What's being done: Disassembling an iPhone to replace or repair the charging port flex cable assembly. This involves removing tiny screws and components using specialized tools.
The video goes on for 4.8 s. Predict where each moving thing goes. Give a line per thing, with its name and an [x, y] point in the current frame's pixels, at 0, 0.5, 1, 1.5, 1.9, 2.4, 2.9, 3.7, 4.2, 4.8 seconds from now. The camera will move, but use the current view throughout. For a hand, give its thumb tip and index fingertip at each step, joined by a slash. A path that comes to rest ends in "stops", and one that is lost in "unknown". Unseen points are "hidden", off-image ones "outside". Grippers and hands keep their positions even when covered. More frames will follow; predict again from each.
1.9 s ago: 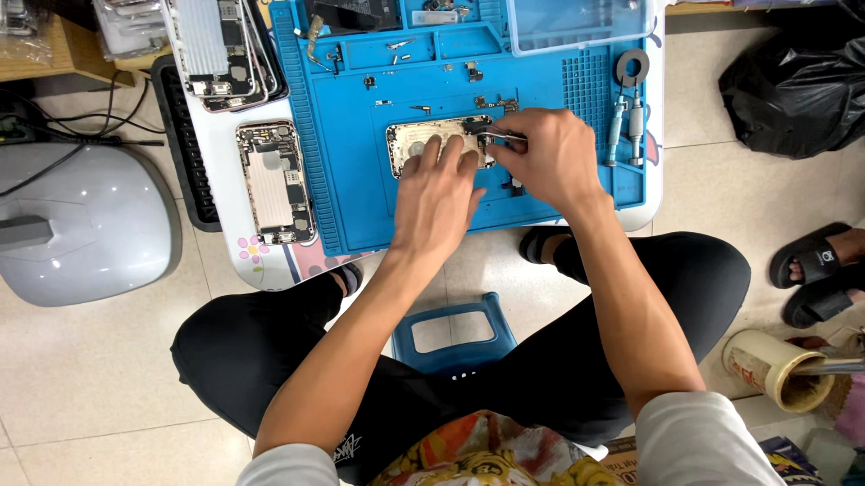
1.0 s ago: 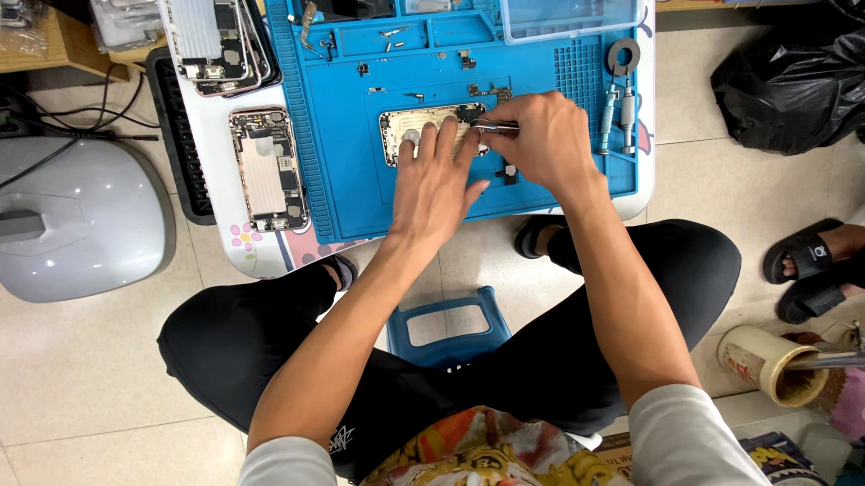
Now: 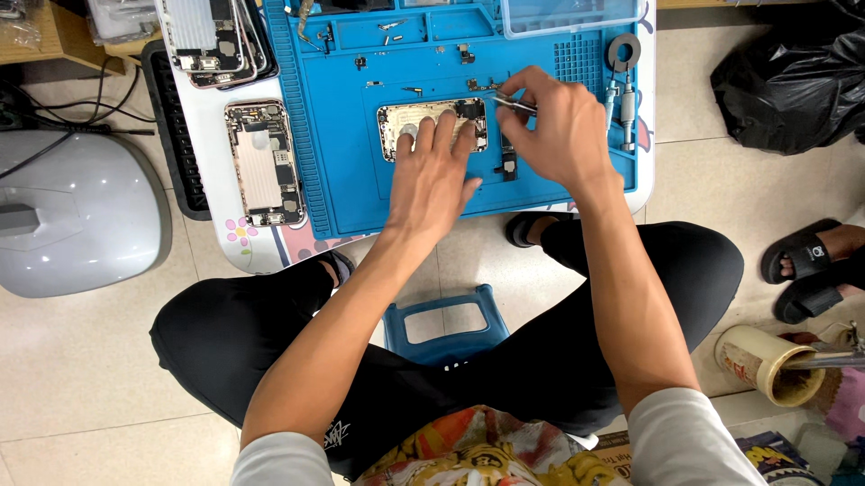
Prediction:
metal tweezers: [516, 105] [523, 126] stops
right hand: [502, 109]/[506, 92] [509, 117]/[507, 120] stops

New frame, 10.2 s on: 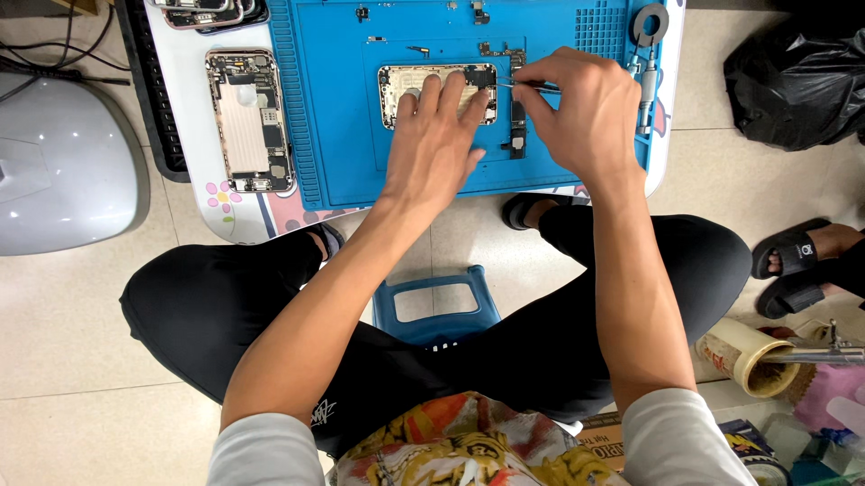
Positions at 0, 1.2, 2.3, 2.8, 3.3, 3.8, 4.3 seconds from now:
metal tweezers: [542, 88] [589, 81] [583, 102] [583, 102] [583, 102] hidden hidden
light blue precision screwdriver: [632, 66] hidden [624, 84] [645, 78] [619, 74] [587, 70] [556, 70]
left hand: [480, 153]/[480, 88] [475, 145]/[467, 97] [435, 137]/[429, 138] [436, 147]/[446, 154] [447, 146]/[455, 177] [449, 140]/[453, 160] [450, 141]/[455, 157]
right hand: [519, 82]/[517, 76] [586, 92]/[596, 77] [620, 88]/[633, 102] [642, 102]/[647, 101] [620, 96]/[622, 106] [583, 94]/[591, 107] [555, 91]/[564, 101]

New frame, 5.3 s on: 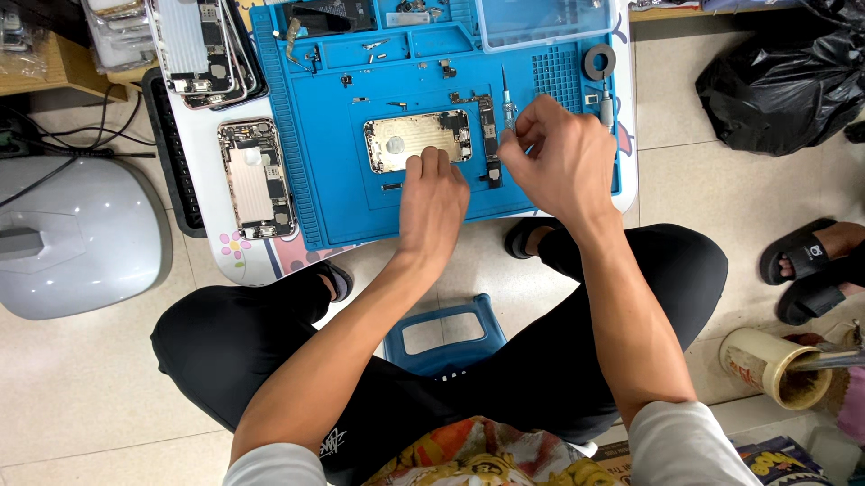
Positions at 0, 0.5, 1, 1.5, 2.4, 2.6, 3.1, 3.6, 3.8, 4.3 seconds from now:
light blue precision screwdriver: [510, 116] [519, 108] [505, 99] [493, 108] [545, 94] [530, 101] [532, 98] [538, 100] stops
left hand: [435, 185]/[438, 181] [463, 177]/[463, 171] [435, 116]/[440, 119] [438, 111]/[427, 113] [468, 133]/[463, 111] [461, 135]/[462, 114] [462, 133]/[453, 114] [462, 125]/[443, 112] [462, 124]/[441, 109] [472, 132]/[443, 104]
right hand: [512, 138]/[523, 138] [519, 128]/[531, 133] [502, 111]/[508, 120] [491, 123]/[498, 128] [545, 93]/[554, 90] [547, 94]/[531, 86] [568, 86]/[522, 94] [580, 84]/[534, 95] stops

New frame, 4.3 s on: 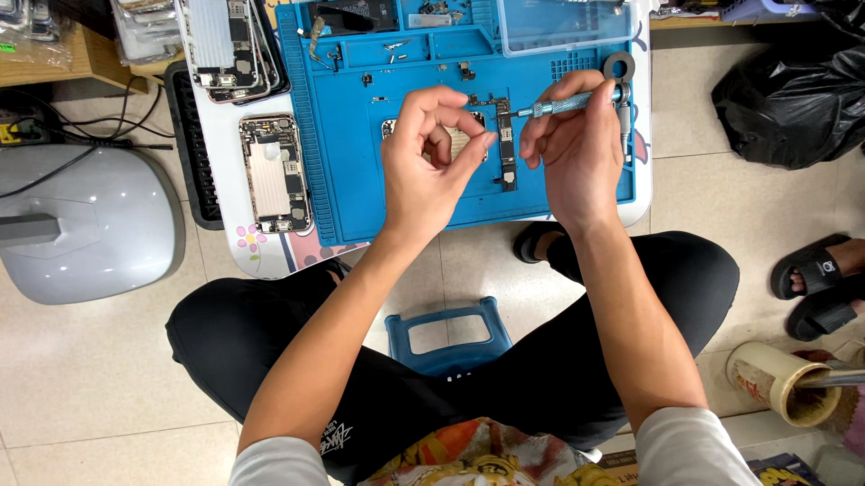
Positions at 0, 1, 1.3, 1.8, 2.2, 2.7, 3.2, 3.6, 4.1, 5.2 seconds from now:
light blue precision screwdriver: [562, 105] [577, 120] [587, 123] [580, 124] stops
left hand: [491, 133]/[465, 105] [489, 138]/[471, 116] [493, 138]/[475, 119] [497, 142]/[478, 124] [498, 143]/[482, 128] [498, 143]/[485, 130] stops
right hand: [606, 90]/[557, 99] [552, 108]/[544, 121] [563, 108]/[552, 118] [548, 113]/[537, 128] [545, 113]/[538, 126] [542, 114]/[535, 131] [541, 116]/[534, 136] [542, 114]/[536, 134] [542, 113]/[541, 126] [546, 111]/[541, 122]

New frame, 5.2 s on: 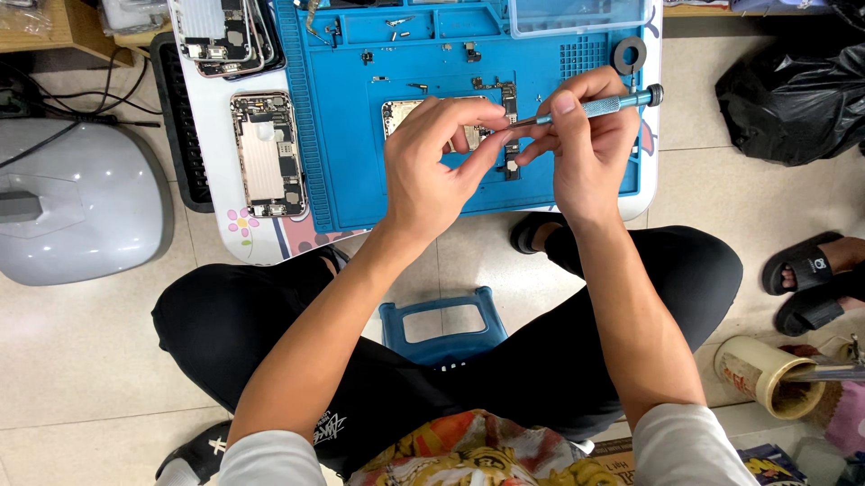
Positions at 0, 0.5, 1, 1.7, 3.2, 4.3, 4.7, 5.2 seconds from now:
light blue precision screwdriver: [595, 107] [593, 107] [586, 93] [530, 97] [520, 98] [508, 95] stops
left hand: [509, 128]/[502, 115] [510, 130]/[501, 114] [482, 179]/[472, 138] [505, 181]/[478, 123] stops
right hand: [560, 95]/[554, 108] [562, 93]/[555, 107] [569, 78]/[557, 91] [501, 90]/[509, 98] [492, 96]/[503, 101] [498, 90]/[501, 87] [488, 89]/[493, 83] [499, 88]/[502, 87]

